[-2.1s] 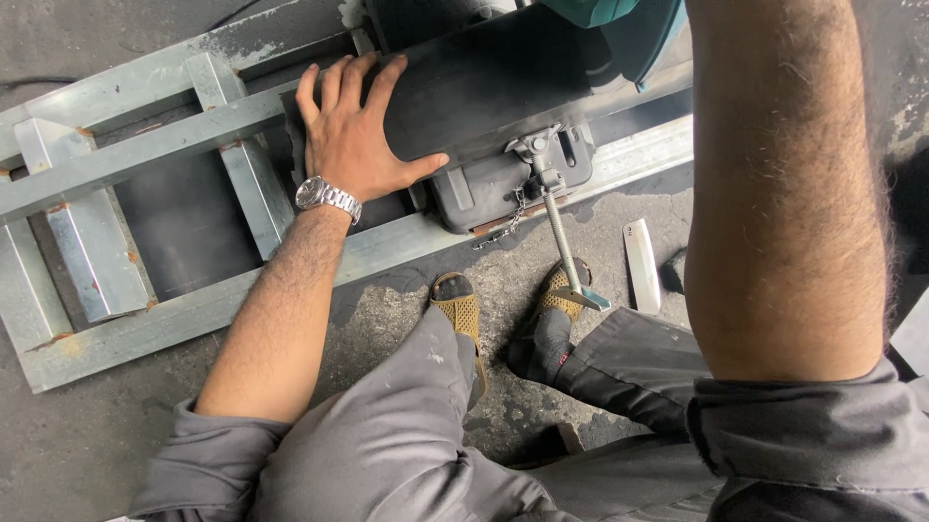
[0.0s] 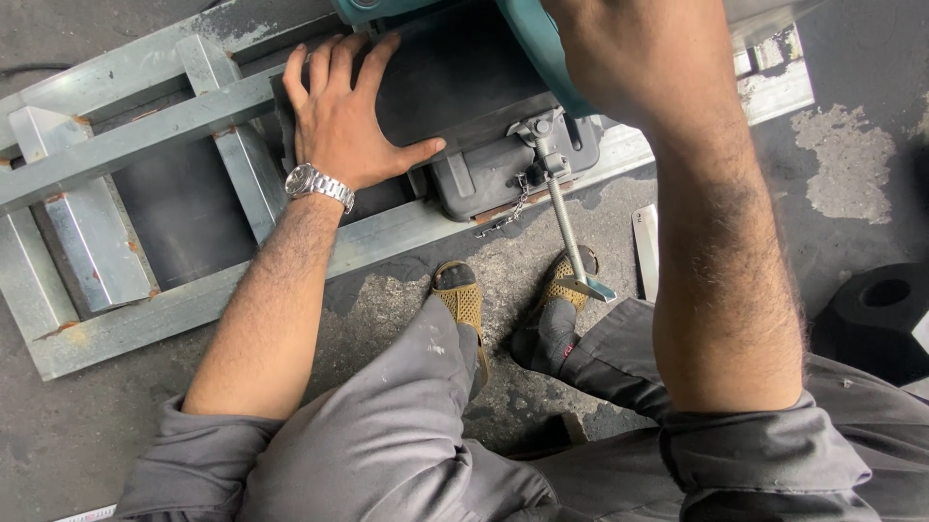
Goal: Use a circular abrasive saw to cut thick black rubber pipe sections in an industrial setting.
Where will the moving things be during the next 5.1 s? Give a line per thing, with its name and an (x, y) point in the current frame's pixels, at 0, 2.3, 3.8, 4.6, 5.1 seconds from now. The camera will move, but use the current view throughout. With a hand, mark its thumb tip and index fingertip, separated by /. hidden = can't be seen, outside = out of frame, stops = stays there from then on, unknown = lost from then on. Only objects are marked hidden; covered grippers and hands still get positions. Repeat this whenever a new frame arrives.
large knife with wrapped handle: (646, 258) (646, 258) (686, 306) (611, 201) (600, 187)
left hand: (438, 147)/(391, 38) (439, 150)/(397, 40) (395, 136)/(364, 30) (420, 157)/(369, 53) (411, 158)/(367, 56)
right hand: outside (902, 79)/(904, 49) (659, 355)/(677, 332) (608, 270)/(609, 235) (603, 255)/(606, 221)

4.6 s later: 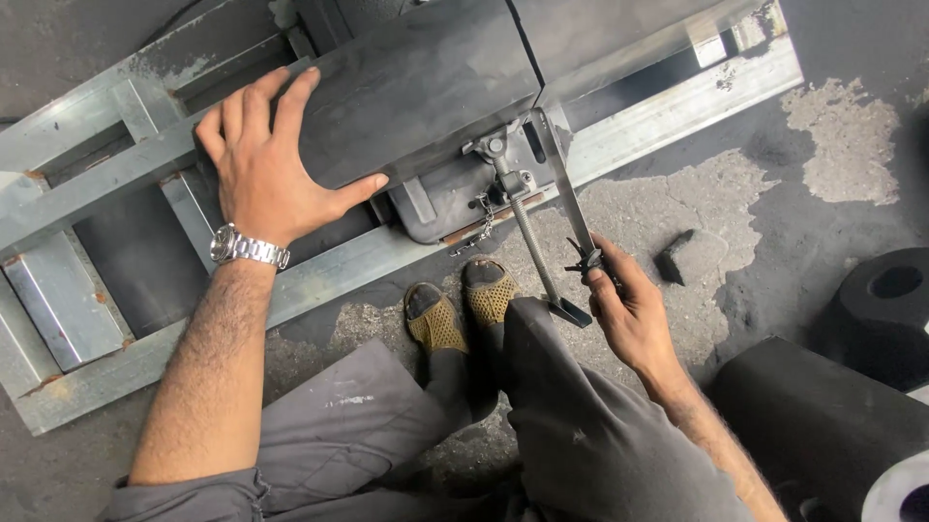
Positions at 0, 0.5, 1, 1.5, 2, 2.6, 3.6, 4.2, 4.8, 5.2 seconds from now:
black rubber pipe section with smooth ends: (617, 32) (617, 32) (617, 32) (617, 32) (617, 32) (652, 4) (764, 269) (760, 257) (662, 263) outside
large knife with wrapped handle: (573, 210) (565, 196) (547, 149) (546, 152) (614, 234) hidden (599, 263) stops
left hand: (379, 178)/(310, 82) (373, 180)/(308, 85) (374, 180)/(310, 84) (371, 180)/(310, 84) (373, 175)/(306, 82) (389, 179)/(332, 98) (663, 338)/(685, 194) (650, 268)/(646, 163) (568, 271)/(568, 199) outside/(880, 179)
right hand: (591, 275)/(591, 237) (582, 261)/(585, 223) (545, 168)/(554, 137) (548, 186)/(557, 158) (617, 289)/(620, 263) (659, 63)/(624, 66) (728, 234)/(724, 197) (816, 291)/(816, 253) (793, 320)/(767, 279) outside

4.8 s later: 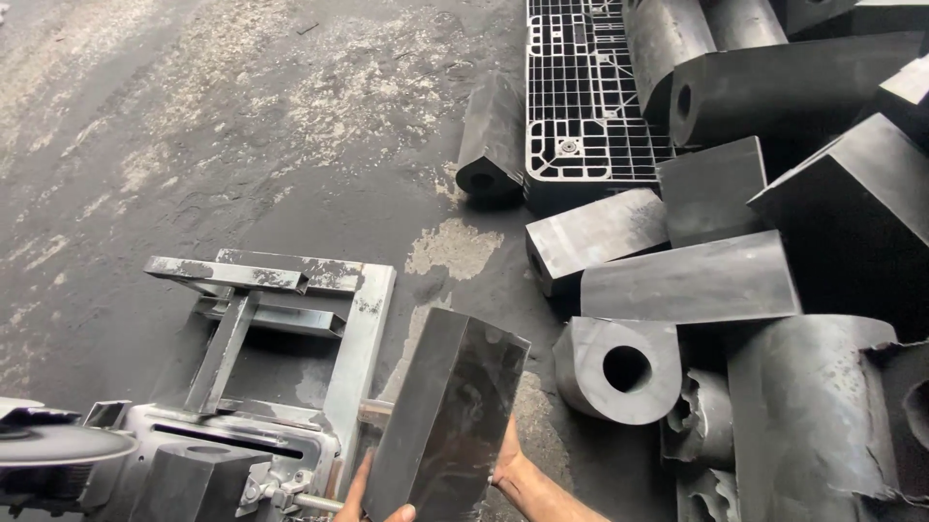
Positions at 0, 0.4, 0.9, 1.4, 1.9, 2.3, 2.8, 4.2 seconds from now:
black rubber pipe section with smooth ends: (447, 418) (498, 234) (528, 117) (528, 117) (528, 117) hidden hidden hidden
black rubber pipe section with a ragged end: (189, 486) (189, 486) (189, 486) (189, 486) (189, 486) (189, 486) outside outside
metal vise screw with T-handle: (327, 505) (327, 505) (327, 505) (327, 505) (327, 505) outside outside outside
left hand: (408, 501)/(371, 451) (424, 315)/(411, 300) (458, 470)/(463, 441) outside outside outside outside outside
right hand: (489, 381)/(442, 387) (534, 218)/(502, 201) (558, 266)/(564, 264) (518, 337)/(532, 323) outside/(412, 500) outside outside (390, 511)/outside

